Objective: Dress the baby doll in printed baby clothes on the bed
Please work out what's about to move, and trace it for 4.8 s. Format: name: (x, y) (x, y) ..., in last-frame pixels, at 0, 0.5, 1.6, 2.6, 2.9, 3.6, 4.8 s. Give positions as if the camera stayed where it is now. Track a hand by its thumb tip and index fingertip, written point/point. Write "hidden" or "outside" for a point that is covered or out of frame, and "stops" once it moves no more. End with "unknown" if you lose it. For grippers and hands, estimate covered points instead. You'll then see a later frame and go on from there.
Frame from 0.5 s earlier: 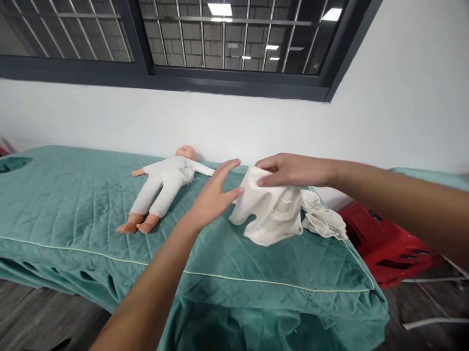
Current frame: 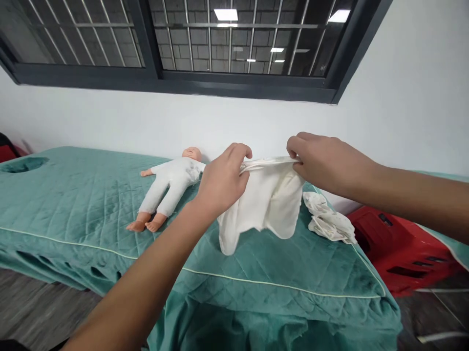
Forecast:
white printed baby shirt: (264, 200) (254, 204) (254, 233) (254, 208) (254, 207) (254, 207) (258, 204)
left hand: (240, 171)/(251, 162) (191, 180)/(195, 174) (237, 219)/(237, 210) (243, 188)/(239, 179) (243, 185)/(239, 180) (242, 188)/(236, 184) (249, 203)/(242, 195)
right hand: (292, 159)/(295, 163) (314, 184)/(307, 182) (256, 211)/(267, 206) (262, 191)/(270, 182) (262, 189)/(269, 184) (250, 191)/(249, 185) (274, 225)/(273, 227)

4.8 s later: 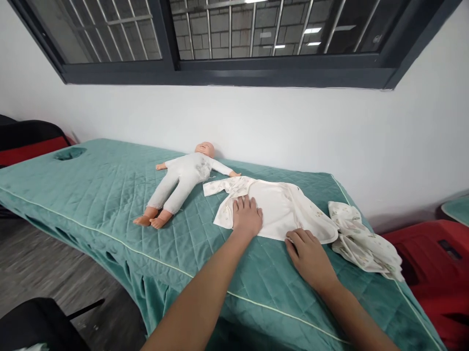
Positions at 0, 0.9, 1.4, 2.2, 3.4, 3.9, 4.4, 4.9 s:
left hand: (260, 208)/(253, 197) (241, 206)/(247, 200) (229, 188)/(224, 179) (241, 221)/(245, 212) (256, 222)/(254, 224) (214, 206)/(208, 200) (216, 213)/(214, 203) (216, 206)/(216, 199)
right hand: (287, 238)/(286, 240) (255, 185)/(256, 184) (241, 188)/(246, 184) (260, 189)/(256, 182) (261, 189)/(262, 184) (251, 186)/(248, 187) (246, 191)/(245, 184) (242, 189)/(241, 184)

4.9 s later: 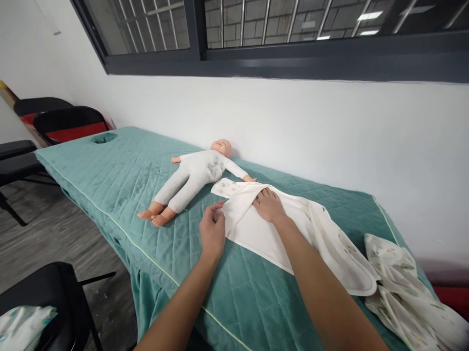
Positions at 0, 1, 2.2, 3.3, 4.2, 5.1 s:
white printed baby shirt: (282, 232) (275, 231) (281, 232) (279, 231) (274, 230) (271, 229)
left hand: (221, 214)/(222, 206) (215, 218)/(222, 208) (246, 233)/(237, 243) (312, 221)/(313, 213) (311, 223)/(314, 215) (322, 250)/(324, 241)
right hand: (254, 198)/(254, 191) (254, 184)/(254, 185) (338, 231)/(351, 245) (355, 252)/(362, 258) (379, 231)/(380, 224) (363, 239)/(381, 242)

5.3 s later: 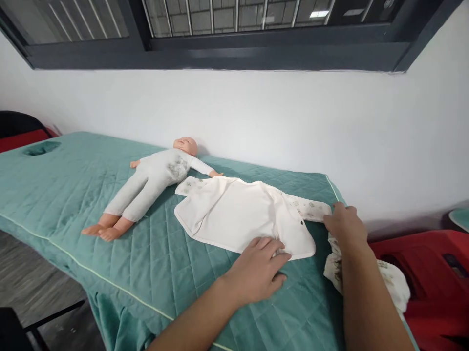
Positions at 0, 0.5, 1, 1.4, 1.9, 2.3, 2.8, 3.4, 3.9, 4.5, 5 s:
baby doll: (159, 174) (159, 174) (159, 174) (159, 174) (159, 174) (159, 174) (159, 174) (159, 174) (159, 174) (157, 162) (226, 181)
left hand: (287, 275)/(293, 259) (285, 254)/(282, 257) (280, 259)/(286, 254) (239, 233)/(245, 225) (229, 191)/(228, 181) (229, 191)/(230, 180) (230, 195)/(227, 186) (231, 213)/(232, 200) (140, 171)/(140, 166) (137, 155)/(147, 164) (200, 178)/(212, 180)
right hand: (327, 212)/(331, 206) (298, 203)/(296, 197) (272, 209)/(268, 211) (241, 208)/(249, 196) (253, 198)/(264, 189) (261, 198)/(266, 186) (256, 198)/(265, 190) (240, 215)/(248, 202) (196, 158)/(201, 154) (169, 127)/(188, 134) (230, 134)/(245, 141)

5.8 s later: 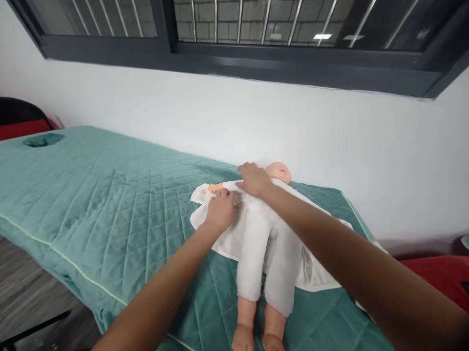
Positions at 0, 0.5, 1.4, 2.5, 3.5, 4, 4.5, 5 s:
white printed baby shirt: (231, 232) (239, 230) (239, 232) (238, 227) (243, 205) (251, 204) (252, 205) (255, 220)
baby doll: (273, 219) (279, 224) (289, 230) (283, 223) (266, 220) (263, 226) stops
left hand: (235, 204)/(235, 198) (222, 198)/(226, 195) (226, 199)/(228, 198) (224, 191)/(225, 193) (277, 198)/(279, 197) (262, 235)/(268, 217) (242, 225)/(236, 221) (237, 256)/(242, 257)
right hand: (241, 180)/(242, 173) (236, 190)/(234, 184) (234, 197)/(240, 192) (308, 206)/(307, 200) (288, 206)/(287, 197) (287, 207)/(287, 199) stops

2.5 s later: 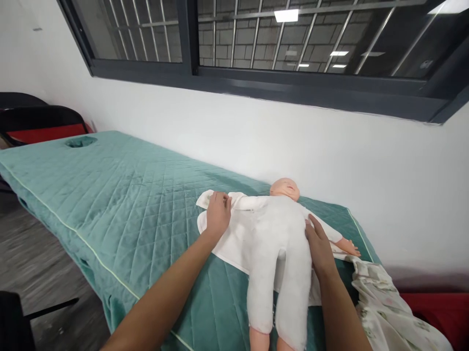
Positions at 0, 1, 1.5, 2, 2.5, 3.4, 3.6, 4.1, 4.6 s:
white printed baby shirt: (238, 234) (246, 213) (252, 213) (253, 214) (254, 228) (255, 215) (255, 215) (255, 215) (299, 258)
baby doll: (281, 234) (264, 229) (261, 234) (261, 234) (261, 234) (258, 232) (253, 230) (250, 230) (249, 229)
left hand: (228, 198)/(228, 201) (276, 209)/(279, 209) (258, 243)/(265, 226) (240, 232)/(236, 228) (233, 260)/(238, 261) (310, 224)/(303, 220) (316, 237)/(318, 235) (306, 221)/(310, 221) (304, 225)/(308, 223)
right hand: (307, 220)/(308, 214) (287, 218)/(288, 209) (286, 219)/(288, 211) (286, 219)/(288, 212) (284, 221)/(288, 213) (281, 227)/(282, 211) (282, 229)/(284, 210) (296, 234)/(285, 226) (328, 240)/(333, 247)

